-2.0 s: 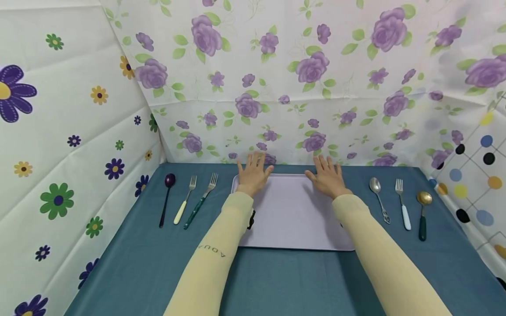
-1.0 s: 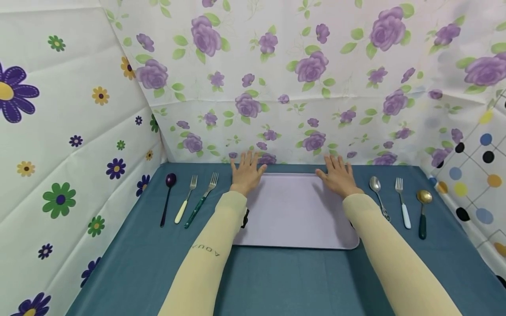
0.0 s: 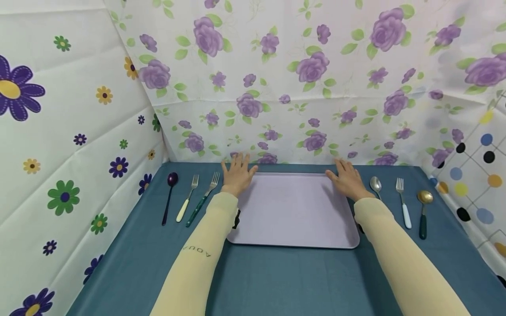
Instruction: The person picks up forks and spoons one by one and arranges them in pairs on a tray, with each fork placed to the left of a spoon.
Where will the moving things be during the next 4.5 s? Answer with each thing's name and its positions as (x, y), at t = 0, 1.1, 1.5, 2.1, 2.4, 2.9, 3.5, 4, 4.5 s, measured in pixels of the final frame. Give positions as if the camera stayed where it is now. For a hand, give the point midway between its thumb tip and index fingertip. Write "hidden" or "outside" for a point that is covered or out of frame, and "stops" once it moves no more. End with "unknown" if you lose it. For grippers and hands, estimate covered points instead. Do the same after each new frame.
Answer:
right hand: (325, 164) (336, 175) (334, 179) (334, 184) (335, 185) (336, 185) stops

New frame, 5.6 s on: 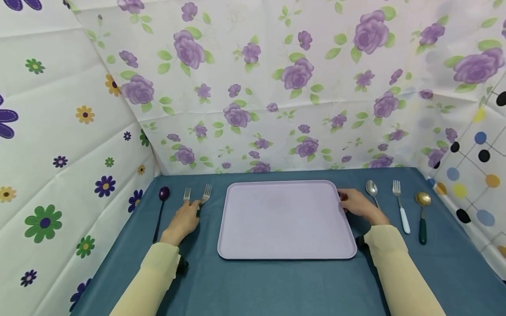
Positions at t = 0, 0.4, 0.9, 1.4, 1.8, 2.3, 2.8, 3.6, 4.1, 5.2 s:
green-handled fork: (198, 210) (198, 210) (198, 209) (202, 209) (203, 207) (209, 204) (216, 204) (224, 206) (229, 208) (237, 212)
left hand: (198, 208) (198, 208) (198, 209) (204, 206) (206, 202) (211, 200) (218, 199) (227, 200) (232, 203) (236, 215)

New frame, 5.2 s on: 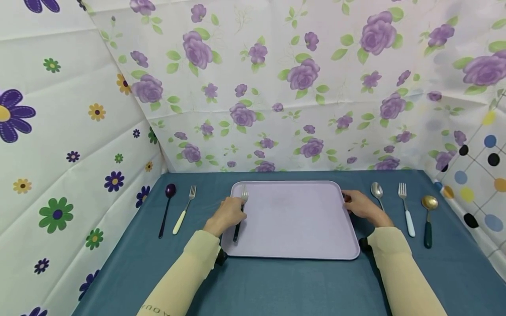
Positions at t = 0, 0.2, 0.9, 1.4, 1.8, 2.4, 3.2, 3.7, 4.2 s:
left hand: (240, 213) (240, 213) (242, 213) (242, 211) (239, 199) (217, 193) (195, 192) (180, 193) (172, 198)

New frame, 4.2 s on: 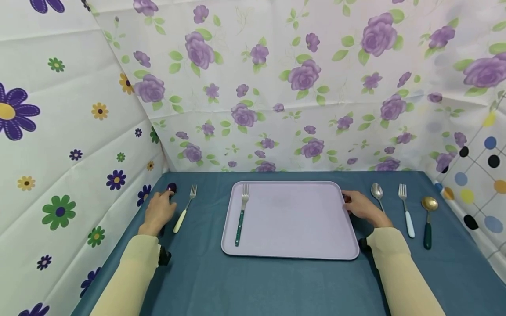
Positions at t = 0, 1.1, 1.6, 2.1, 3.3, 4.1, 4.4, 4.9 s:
dark purple spoon: (167, 210) (167, 210) (166, 210) (166, 210) (170, 208) (182, 202) (185, 201) (192, 199)
left hand: (173, 197) (169, 202) (170, 203) (169, 203) (175, 199) (187, 193) (190, 192) (197, 191)

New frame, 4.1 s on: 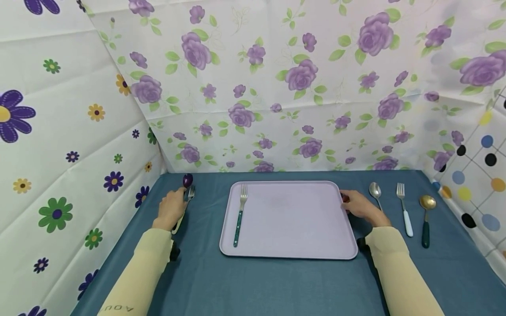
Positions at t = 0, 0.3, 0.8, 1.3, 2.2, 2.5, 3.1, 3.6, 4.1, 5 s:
dark purple spoon: (180, 203) (183, 202) (190, 200) (197, 199) (210, 197) (213, 197) (224, 199) (232, 201) (235, 202) (243, 206)
left hand: (185, 194) (188, 193) (195, 192) (202, 191) (214, 190) (217, 189) (227, 191) (234, 193) (236, 194) (244, 200)

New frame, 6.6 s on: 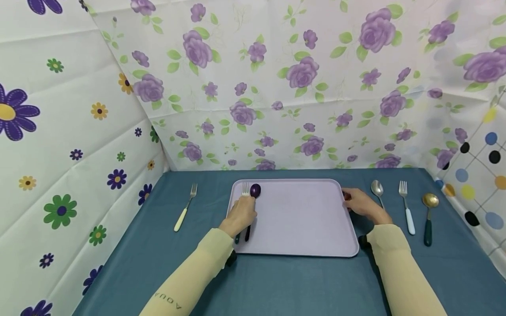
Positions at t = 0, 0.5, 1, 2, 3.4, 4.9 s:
left hand: (249, 209) (250, 210) (250, 210) (251, 208) (233, 184) (193, 193)

